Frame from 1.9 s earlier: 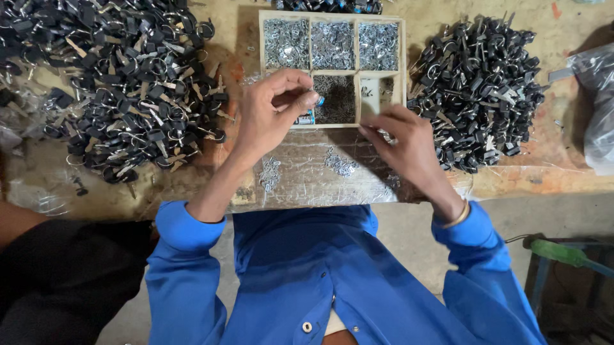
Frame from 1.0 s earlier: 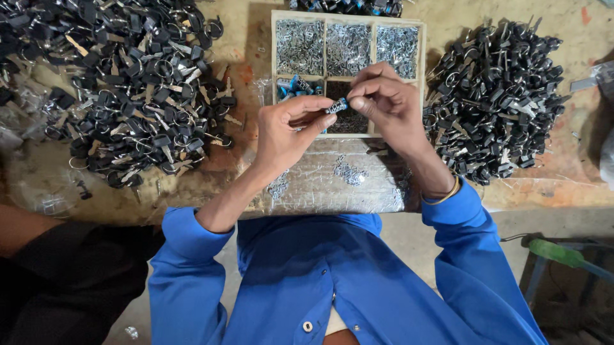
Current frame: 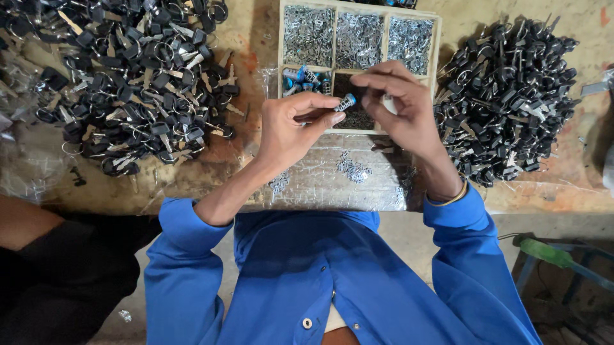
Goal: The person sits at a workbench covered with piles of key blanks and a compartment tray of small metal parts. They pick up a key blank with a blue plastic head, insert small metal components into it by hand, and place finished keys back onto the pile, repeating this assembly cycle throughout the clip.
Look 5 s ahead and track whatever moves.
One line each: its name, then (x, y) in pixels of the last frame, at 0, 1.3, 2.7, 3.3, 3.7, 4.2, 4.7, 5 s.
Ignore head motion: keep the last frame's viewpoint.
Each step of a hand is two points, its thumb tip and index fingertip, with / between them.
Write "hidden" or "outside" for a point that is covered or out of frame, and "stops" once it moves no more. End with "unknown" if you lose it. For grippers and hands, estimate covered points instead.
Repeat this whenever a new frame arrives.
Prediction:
right hand: (364, 102)/(355, 81) (352, 106)/(355, 97) (355, 107)/(356, 98) (353, 114)/(354, 103) (360, 106)/(361, 100) (352, 115)/(353, 104) stops

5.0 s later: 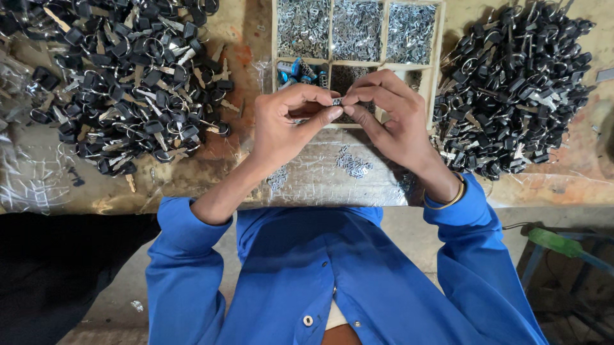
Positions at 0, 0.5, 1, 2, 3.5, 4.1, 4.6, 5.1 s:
small metal lock cylinder with blue cap: (338, 101) (337, 104) (337, 106) (340, 100) (338, 103) (339, 102) (333, 143) (265, 193)
left hand: (335, 112)/(332, 100) (335, 112)/(333, 97) (336, 114)/(334, 97) (332, 110)/(333, 92) (332, 111)/(334, 95) (332, 110)/(332, 94) (324, 154)/(322, 138) (263, 202)/(252, 191)
right hand: (348, 109)/(349, 98) (352, 109)/(348, 100) (351, 107)/(345, 100) (355, 98)/(359, 87) (351, 104)/(348, 93) (389, 122)/(393, 112) (387, 172)/(393, 163) (290, 218)/(288, 185)

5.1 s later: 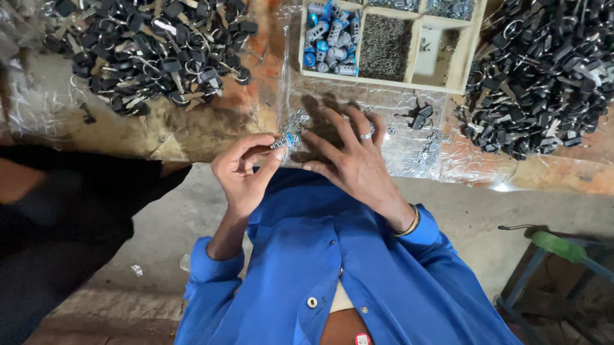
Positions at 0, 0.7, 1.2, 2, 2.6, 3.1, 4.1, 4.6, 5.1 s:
small metal lock cylinder with blue cap: (284, 142) (297, 164) (337, 167) (345, 166) stops
left hand: (280, 152)/(271, 138) (295, 174)/(290, 160) (333, 177)/(329, 162) (340, 175)/(339, 164) (341, 175)/(339, 163) (341, 175)/(339, 162) (340, 176)/(339, 163) (339, 176)/(337, 163) (339, 180)/(340, 169)
right hand: (308, 170)/(309, 134) (320, 173)/(325, 137) (357, 173)/(360, 167) (416, 150)/(426, 137) (418, 158)/(452, 132) (400, 171)/(421, 147) (397, 178)/(400, 170) (381, 178)/(385, 173) (353, 178)/(364, 170)

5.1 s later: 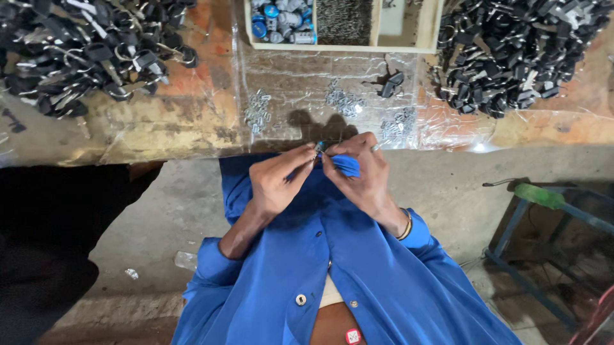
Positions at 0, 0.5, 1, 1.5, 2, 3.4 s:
right hand: (325, 159)/(335, 149) (367, 155)/(375, 137) (338, 157)/(348, 142) (323, 161)/(325, 155) (329, 171)/(329, 161) (340, 159)/(341, 154)

